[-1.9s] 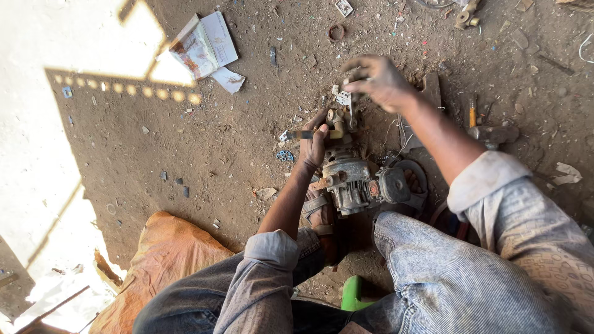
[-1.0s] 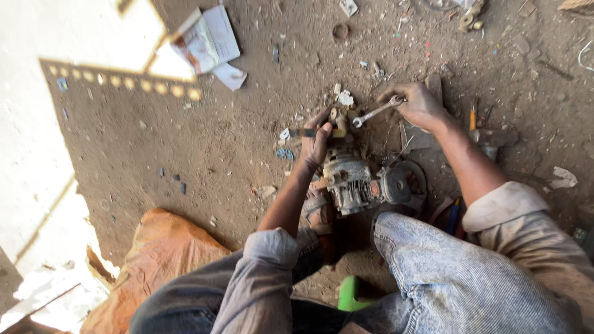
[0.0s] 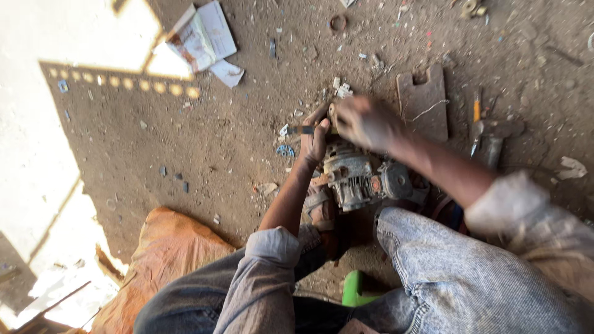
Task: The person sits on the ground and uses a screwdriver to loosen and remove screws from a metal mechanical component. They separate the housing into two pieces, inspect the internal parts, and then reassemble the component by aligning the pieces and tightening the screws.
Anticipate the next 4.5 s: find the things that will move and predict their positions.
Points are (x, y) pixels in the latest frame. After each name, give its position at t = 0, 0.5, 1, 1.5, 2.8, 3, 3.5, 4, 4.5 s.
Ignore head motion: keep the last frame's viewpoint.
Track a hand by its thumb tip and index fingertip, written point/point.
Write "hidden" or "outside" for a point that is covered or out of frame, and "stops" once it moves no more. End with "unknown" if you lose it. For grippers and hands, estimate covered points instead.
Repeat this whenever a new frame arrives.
silver combination wrench: (371, 119) (371, 133) (360, 97) (361, 137) (367, 102) (367, 108) (366, 125) (373, 136) (374, 110)
right hand: (338, 125)/(339, 113) (379, 152)/(377, 143) (359, 80)/(356, 71) (360, 169)/(354, 158) (372, 105)/(364, 102) (364, 91)/(371, 93) (365, 138)/(364, 127) (380, 153)/(381, 139) (388, 102)/(383, 108)

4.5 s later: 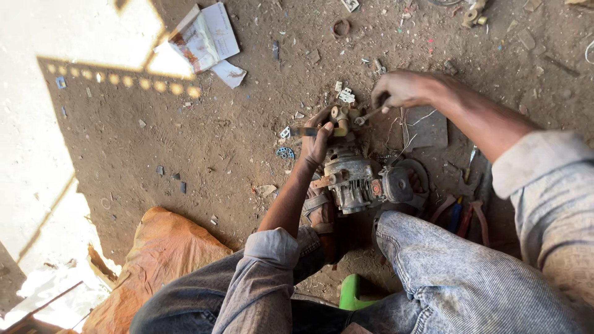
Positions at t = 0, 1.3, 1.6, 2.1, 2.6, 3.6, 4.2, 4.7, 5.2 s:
silver combination wrench: (373, 113) (387, 120) (368, 130) (368, 139) (376, 126) hidden (363, 133) (362, 95) (374, 133)
right hand: (387, 105)/(382, 111) (391, 125)/(389, 136) (373, 136)/(370, 145) (371, 140)/(367, 149) (379, 131)/(375, 132) (388, 124)/(388, 107) (359, 161)/(360, 157) (366, 84)/(358, 74) (387, 158)/(380, 158)

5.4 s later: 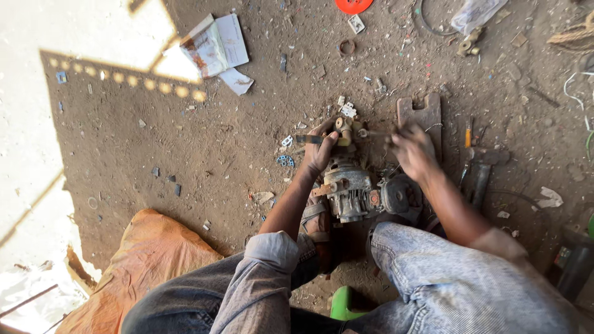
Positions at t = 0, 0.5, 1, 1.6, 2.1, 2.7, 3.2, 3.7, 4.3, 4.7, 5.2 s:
silver combination wrench: (380, 135) hidden hidden (372, 148) (361, 115) (383, 124) hidden hidden (377, 150) (372, 144) (383, 128)
right hand: (395, 137)/(402, 130) (346, 139)/(345, 130) (386, 121)/(388, 111) (377, 159)/(380, 152) (360, 101)/(355, 89) (387, 116)/(383, 111) (353, 135)/(355, 110) (380, 151)/(379, 136) (398, 155)/(369, 145) (370, 166)/(370, 155) (366, 133)/(370, 132)

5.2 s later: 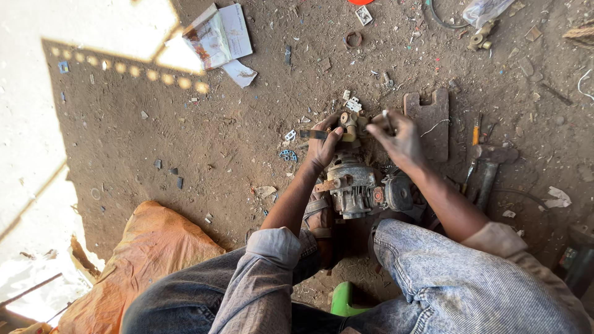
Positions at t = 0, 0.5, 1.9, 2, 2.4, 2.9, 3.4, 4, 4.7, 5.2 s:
silver combination wrench: (389, 123) (364, 126) (366, 127) (366, 128) (356, 134) (356, 133) (355, 135) (359, 131) (453, 122) (365, 125)
long dark bolt: (369, 125) hidden hidden hidden hidden hidden hidden hidden (475, 104) (475, 107)
left hand: (341, 132)/(341, 112) (340, 132)/(340, 112) (332, 132)/(334, 113) (331, 133)/(334, 113) (327, 132)/(326, 114) (325, 133)/(327, 116) (325, 134)/(324, 114) (322, 135)/(325, 115) (327, 132)/(325, 111) (335, 138)/(328, 115)
right hand: (371, 128)/(376, 128) (363, 131)/(365, 129) (362, 135)/(362, 128) (356, 133)/(364, 127) (362, 132)/(357, 127) (360, 134)/(356, 127) (361, 134)/(355, 130) (361, 133)/(358, 124) (448, 132)/(449, 121) (365, 128)/(362, 120)

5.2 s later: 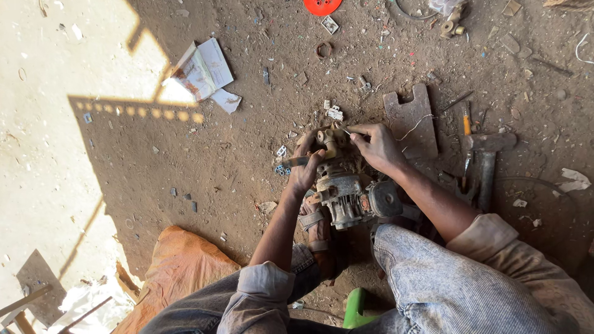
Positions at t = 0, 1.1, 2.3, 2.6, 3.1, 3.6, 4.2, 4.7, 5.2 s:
silver combination wrench: (353, 135) (337, 114) (343, 105) hidden hidden hidden (342, 112) (364, 129) (363, 126)
right hand: (353, 138)/(349, 130) (336, 96)/(326, 95) (337, 95)/(334, 84) (322, 140)/(314, 125) (368, 115)/(367, 107) (340, 140)/(330, 130) (336, 97)/(318, 86) (380, 143)/(373, 128) (327, 119)/(316, 111)

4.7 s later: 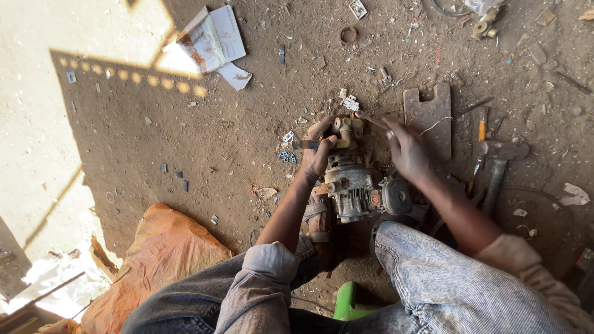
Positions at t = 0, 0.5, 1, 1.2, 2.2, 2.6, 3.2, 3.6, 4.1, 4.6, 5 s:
silver combination wrench: (374, 122) (373, 119) (372, 116) (362, 97) (374, 122) (369, 99) (369, 106) (382, 92) (369, 107) stops
right hand: (389, 137)/(384, 122) (341, 106)/(331, 97) (381, 119)/(375, 114) (376, 79)/(373, 84) (379, 131)/(377, 120) (377, 82)/(375, 89) (378, 83)/(380, 90) (377, 97)/(372, 105) (357, 115)/(365, 114) (358, 115)/(370, 118) (365, 116)/(361, 108)

